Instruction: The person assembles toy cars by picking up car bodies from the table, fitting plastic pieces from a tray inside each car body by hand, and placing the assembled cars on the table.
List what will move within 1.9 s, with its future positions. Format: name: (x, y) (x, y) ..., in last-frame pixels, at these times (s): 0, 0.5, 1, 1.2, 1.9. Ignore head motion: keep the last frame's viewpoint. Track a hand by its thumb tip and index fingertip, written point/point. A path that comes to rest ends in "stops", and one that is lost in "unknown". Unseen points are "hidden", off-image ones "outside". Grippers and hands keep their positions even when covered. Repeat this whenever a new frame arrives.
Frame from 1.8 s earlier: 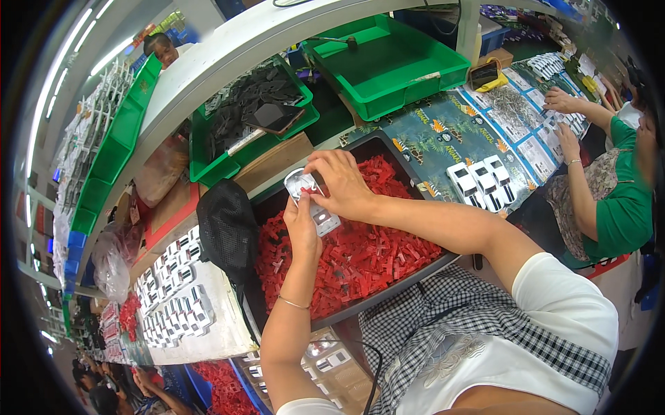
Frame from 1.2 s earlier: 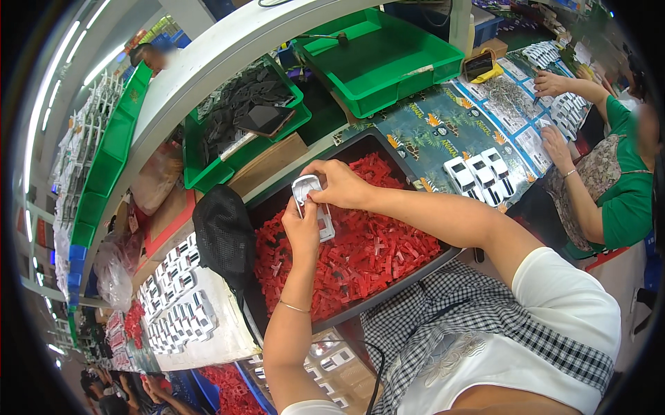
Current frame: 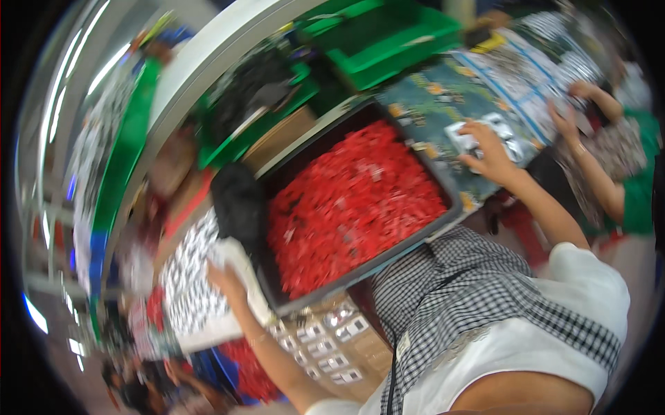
white toy car body: (219, 258) (201, 258) hidden hidden hidden
left hand: (227, 265)/(208, 260) (198, 252)/(183, 247) unknown
right hand: (464, 158)/(464, 132) (473, 181)/(470, 162) (471, 182)/(467, 164) (498, 160)/(503, 81) (443, 384)/(381, 331)

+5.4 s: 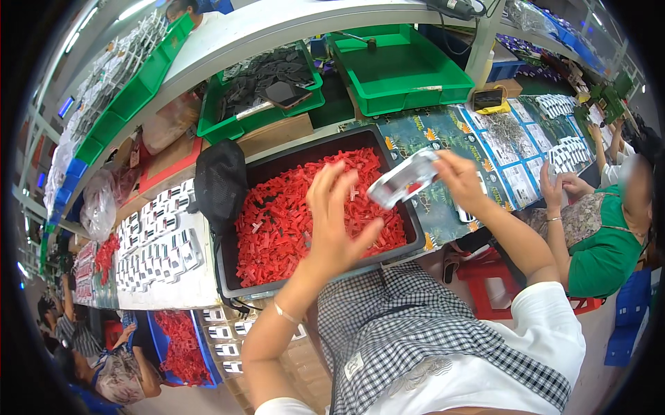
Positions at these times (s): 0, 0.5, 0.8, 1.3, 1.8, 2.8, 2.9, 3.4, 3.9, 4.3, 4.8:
white toy car body: (403, 178) (298, 174) (290, 175) (279, 172) (288, 172) (304, 171) (297, 171) (296, 168) (282, 171) (291, 166) (294, 171)
red plastic insert: hidden hidden (298, 143) (297, 157) (296, 171) hidden hidden hidden hidden (296, 154) hidden
left hand: (376, 224)/(354, 182) (286, 156)/(301, 158) (270, 156)/(293, 154) (265, 154)/(280, 155) (277, 153)/(293, 154) (291, 152)/(306, 152) (286, 153)/(301, 151) (281, 155)/(295, 149) (278, 161)/(285, 154) (290, 153)/(293, 146) (295, 159)/(292, 152)
right hand: (431, 165)/(423, 158) (355, 193)/(348, 187) (318, 159)/(313, 148) (333, 190)/(325, 183) (301, 164)/(299, 161) (314, 174)/(307, 172) (312, 174)/(304, 171) (301, 164)/(297, 160) (293, 164)/(289, 158) (299, 156)/(295, 136) (299, 158)/(293, 143)

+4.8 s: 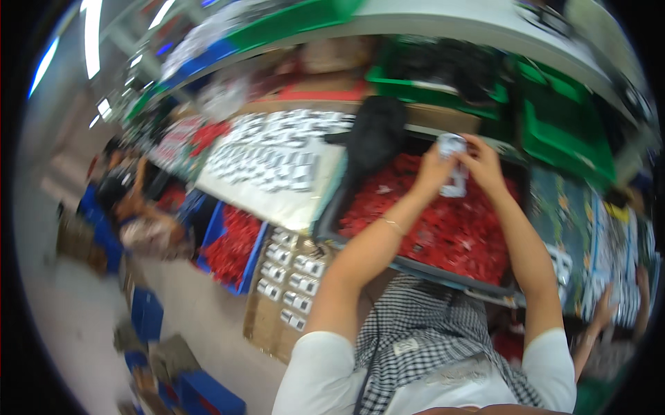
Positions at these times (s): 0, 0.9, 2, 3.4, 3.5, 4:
white toy car body: (452, 164) (453, 170) (337, 150) hidden hidden hidden
left hand: (456, 154)/(455, 146) (452, 157)/(455, 147) (346, 159)/(329, 138) outside unknown
right hand: (459, 155)/(460, 138) (456, 156)/(455, 142) (465, 145)/(467, 130) (530, 196)/(531, 184) (548, 234)/(553, 221) (528, 279)/(536, 263)

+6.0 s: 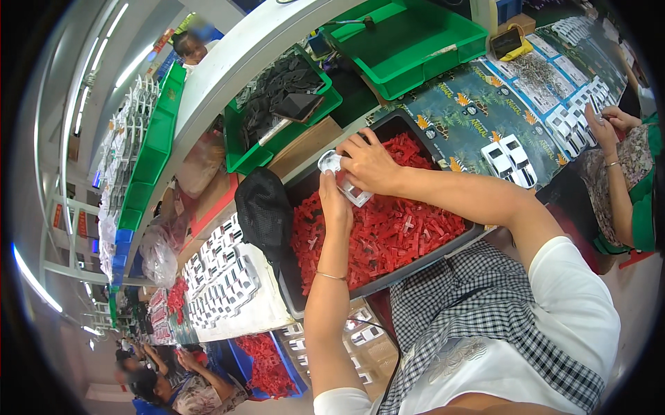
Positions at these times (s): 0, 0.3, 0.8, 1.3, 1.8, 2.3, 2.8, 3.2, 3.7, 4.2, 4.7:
white toy car body: (345, 178) (346, 180) (344, 182) (348, 183) (350, 184) (254, 233) (256, 260) (247, 276) hidden hidden hidden
white toy car body: (501, 166) (501, 166) (501, 166) (501, 166) (501, 166) (501, 166) (501, 166) (507, 174) (484, 169) (337, 167) (343, 170)
red plastic insert: hidden (344, 173) (347, 171) (316, 192) (286, 213) (257, 234) hidden hidden hidden hidden hidden
left hand: (327, 171)/(334, 159) (341, 173)/(339, 161) (338, 172)/(338, 164) (343, 173)/(342, 167) (345, 175)/(343, 168) (256, 235)/(241, 225) (271, 260)/(258, 248) (255, 267)/(241, 260) (365, 208)/(352, 176) (329, 162)/(339, 158) (321, 165)/(341, 159)
right hand: (351, 176)/(348, 169) (351, 174)/(351, 168) (347, 174)/(339, 157) (345, 172)/(340, 155) (347, 171)/(343, 156) (426, 153)/(419, 134) (507, 192)/(497, 168) (517, 197)/(510, 173) (502, 134)/(492, 131) (415, 198)/(404, 194) (374, 175)/(364, 164)

